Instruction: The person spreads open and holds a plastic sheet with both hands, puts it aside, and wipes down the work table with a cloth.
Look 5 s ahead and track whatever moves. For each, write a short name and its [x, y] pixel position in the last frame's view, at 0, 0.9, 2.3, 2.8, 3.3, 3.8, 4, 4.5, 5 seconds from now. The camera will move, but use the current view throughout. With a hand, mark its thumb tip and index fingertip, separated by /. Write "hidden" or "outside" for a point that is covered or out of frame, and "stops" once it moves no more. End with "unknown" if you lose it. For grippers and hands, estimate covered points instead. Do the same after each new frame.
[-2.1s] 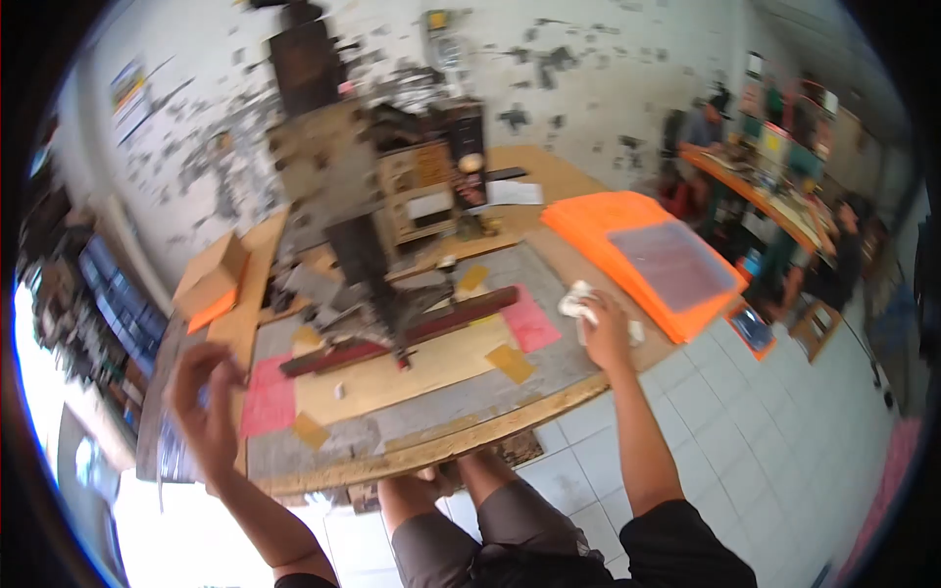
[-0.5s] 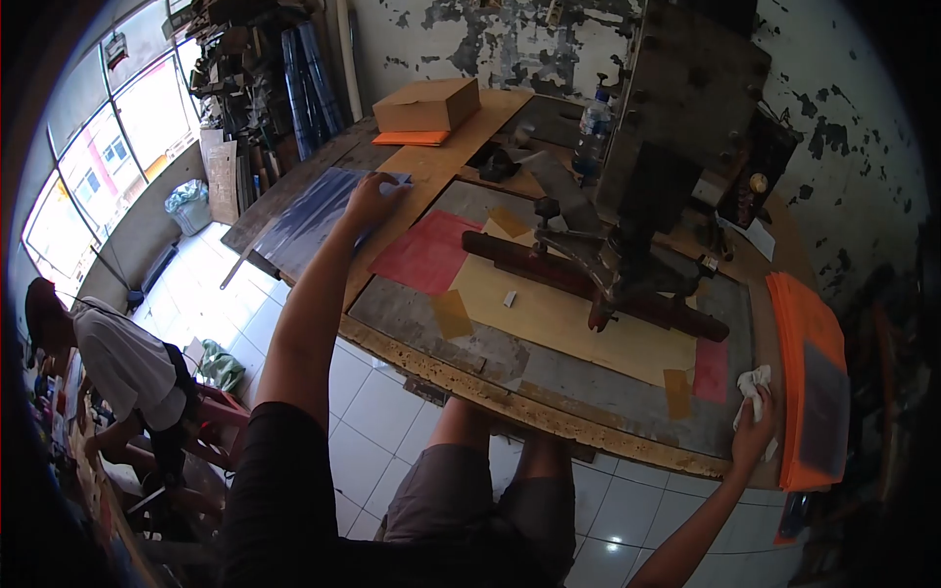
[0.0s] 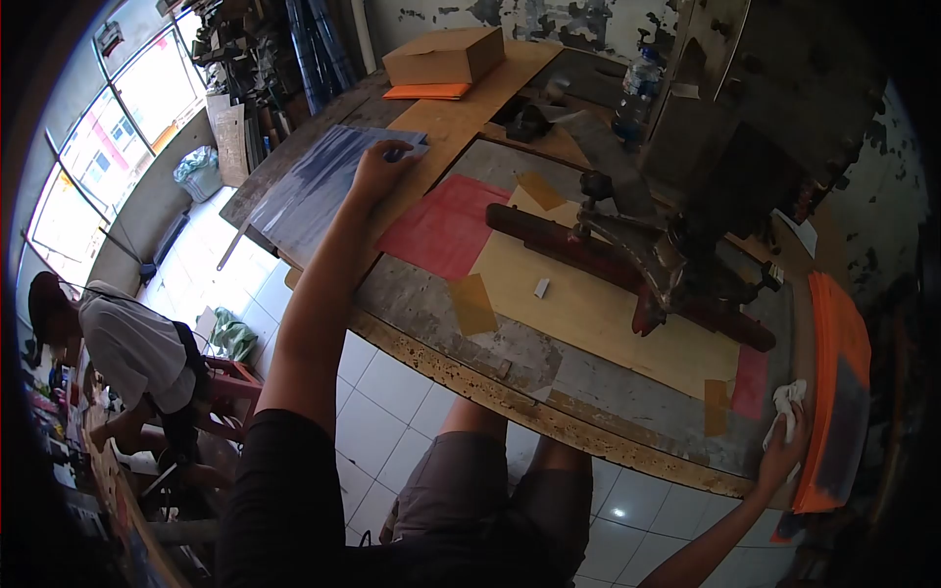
white cloth: [787, 403] [787, 405] [788, 408] [786, 404] [703, 431] [697, 389] [627, 380] [634, 366] [647, 412]
clear plastic sheet: [332, 191] [331, 189] [235, 141] [683, 359] [683, 451] [632, 438] [641, 438] stops
left hand: [419, 160]/[409, 150] [402, 151]/[397, 151] [199, 72]/[214, 71] [611, 434]/[632, 381] [655, 456]/[648, 381] [569, 502]/[582, 447] stops
right hand: [784, 418]/[794, 404] [785, 417]/[795, 404] [784, 419]/[794, 405] [778, 419]/[790, 402] [688, 460]/[714, 434] [689, 416]/[699, 385] [637, 421]/[635, 390] [637, 394]/[635, 363] [646, 452]/[652, 420]

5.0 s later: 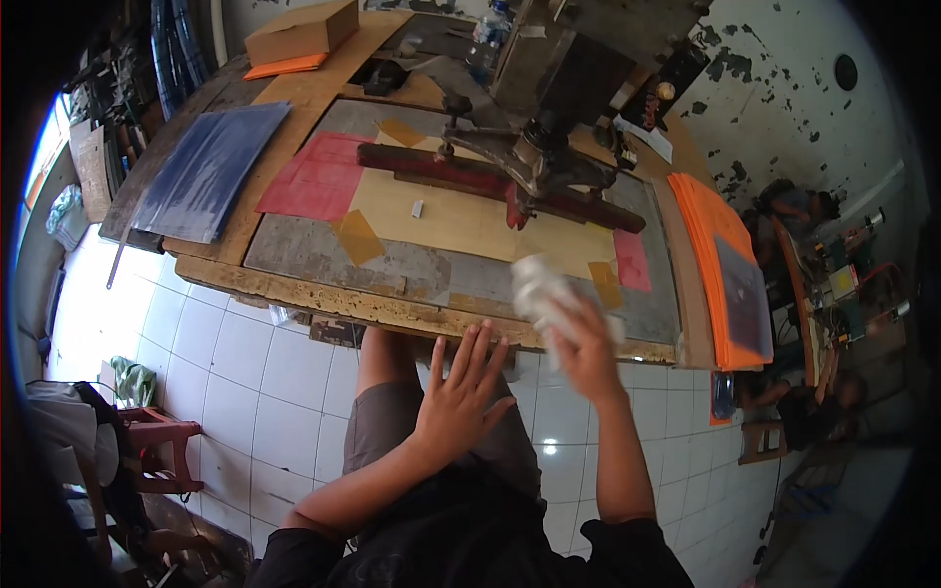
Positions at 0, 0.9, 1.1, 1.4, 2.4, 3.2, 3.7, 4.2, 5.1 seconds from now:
white cloth: [544, 294] [549, 246] [511, 289] [610, 285] [591, 287] [513, 298] [562, 289] [592, 308] [581, 308]
right hand: [557, 332]/[551, 298] [553, 275]/[550, 247] [529, 324]/[529, 287] [599, 318]/[612, 285] [590, 307]/[600, 294] [508, 319]/[516, 290] [559, 272]/[580, 251] [590, 307]/[605, 287] [581, 310]/[596, 288]

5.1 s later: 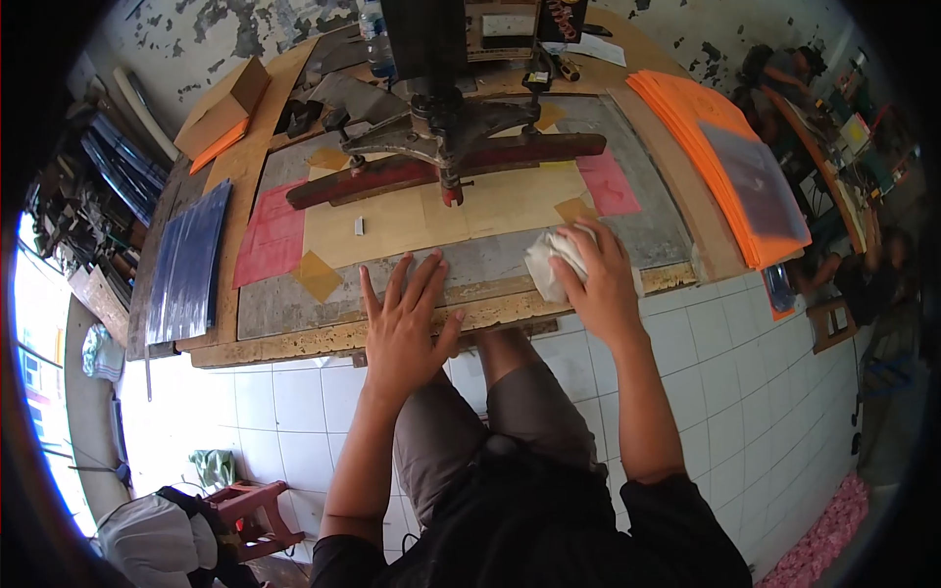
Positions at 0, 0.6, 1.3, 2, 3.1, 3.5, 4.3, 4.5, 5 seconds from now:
white cloth: [554, 260] [485, 291] [506, 316] [606, 278] [510, 336] [699, 276] [615, 211] [486, 275] [502, 245]
left hand: [453, 312]/[440, 266] [455, 316]/[436, 247] [444, 314]/[444, 250] [461, 304]/[449, 252] [460, 306]/[445, 254] [460, 311]/[447, 256] [461, 320]/[448, 262] [464, 322]/[446, 265] [465, 326]/[447, 271]
right hand: [555, 263]/[563, 233] [496, 292]/[490, 255] [526, 329]/[512, 298] [607, 284]/[628, 259] [533, 342]/[520, 335] [703, 289]/[718, 267] [623, 238]/[635, 208] [520, 321]/[494, 274] [550, 261]/[529, 228]

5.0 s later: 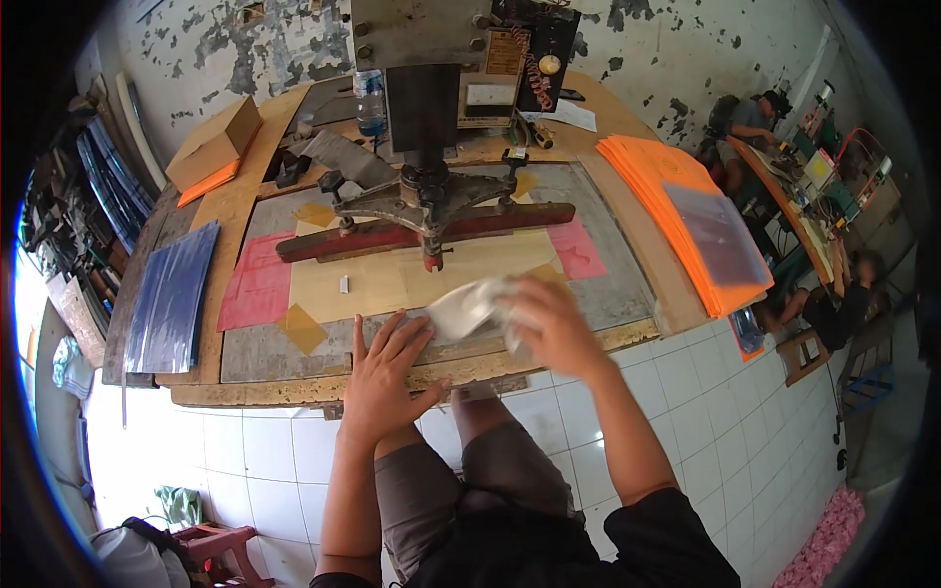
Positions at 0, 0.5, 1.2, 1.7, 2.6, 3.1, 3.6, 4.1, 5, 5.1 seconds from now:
white cloth: [478, 309] [555, 253] [484, 312] [545, 303] [659, 281] [646, 264] [573, 289] [499, 313] [525, 288] [568, 259]
clear plastic sheet: [500, 325] [497, 326] [499, 328] [500, 332] [546, 372] [525, 333] [521, 335] stops
left hand: [444, 382]/[428, 331] [446, 388]/[430, 335] [449, 392]/[433, 342] [448, 408]/[434, 353] [470, 400]/[432, 380] [452, 379]/[449, 352] [467, 391]/[464, 362] stops
right hand: [522, 323]/[503, 293] [554, 284]/[550, 255] [524, 328]/[507, 301] [570, 329]/[567, 299] [652, 339]/[649, 320] [649, 278]/[657, 253] [590, 292]/[582, 256] [527, 366]/[506, 314] [531, 314]/[518, 280] [564, 277]/[560, 247]

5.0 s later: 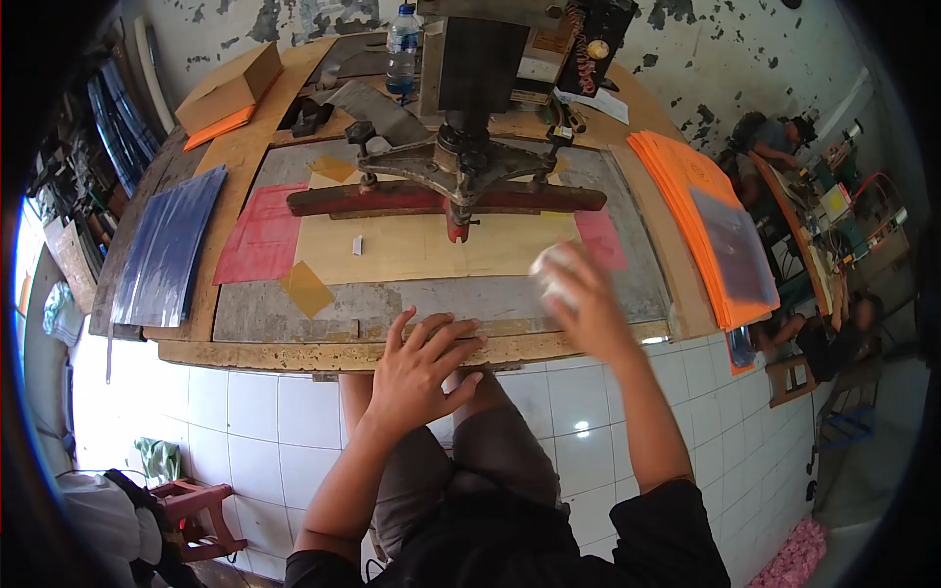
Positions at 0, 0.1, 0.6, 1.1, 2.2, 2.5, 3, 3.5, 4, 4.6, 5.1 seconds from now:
white cloth: [553, 273] [596, 249] [480, 272] [575, 255] [618, 281] [559, 305] [542, 323] [605, 282] [531, 318] [550, 318] [506, 342]
clear plastic sheet: [537, 318] [538, 317] [540, 318] [538, 313] [567, 316] [568, 315] [567, 315] [561, 317] [556, 306] [541, 310] [541, 310]
left hand: [475, 372]/[481, 342] [476, 374]/[481, 340] [470, 373]/[480, 341] [475, 375]/[482, 341] [488, 369]/[490, 330] [477, 369]/[483, 315] [469, 365]/[474, 303] [467, 354]/[466, 306] [460, 339]/[465, 291] [459, 335]/[462, 288] [461, 334]/[459, 282]
right hand: [553, 300]/[545, 264] [588, 266]/[588, 236] [486, 297]/[470, 275] [576, 273]/[569, 251] [592, 305]/[598, 286] [534, 348]/[535, 323] [522, 362]/[520, 336] [581, 304]/[587, 279] [514, 358]/[514, 332] [528, 350]/[533, 319] [484, 385]/[483, 358]

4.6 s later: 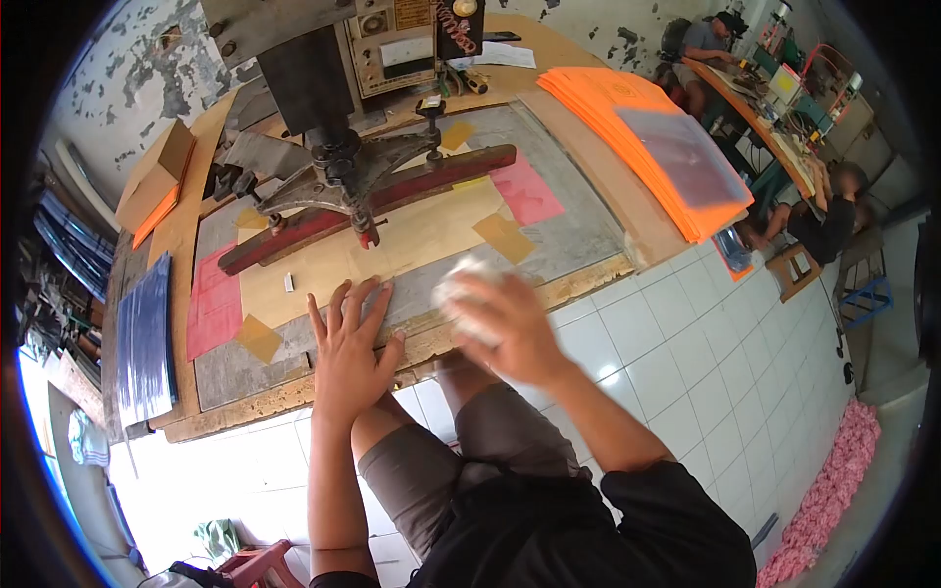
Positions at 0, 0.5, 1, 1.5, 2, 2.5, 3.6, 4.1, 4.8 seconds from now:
white cloth: [469, 294] [433, 332] [497, 298] [590, 269] [415, 333] [613, 260] [572, 236] [543, 191] [486, 221]
left hand: [395, 338]/[384, 291] [397, 335]/[380, 286] [399, 329]/[382, 282] [395, 326]/[383, 291] [390, 333]/[391, 293] [395, 329]/[393, 290] [403, 336]/[397, 292] [409, 346]/[393, 301] [428, 365]/[411, 325]
right hand: [466, 332]/[457, 300] [435, 379]/[421, 353] [488, 340]/[479, 319] [571, 299]/[582, 271] [415, 379]/[397, 362] [605, 290]/[602, 261] [563, 249]/[570, 217] [535, 206]/[536, 182] [484, 242]/[482, 209]

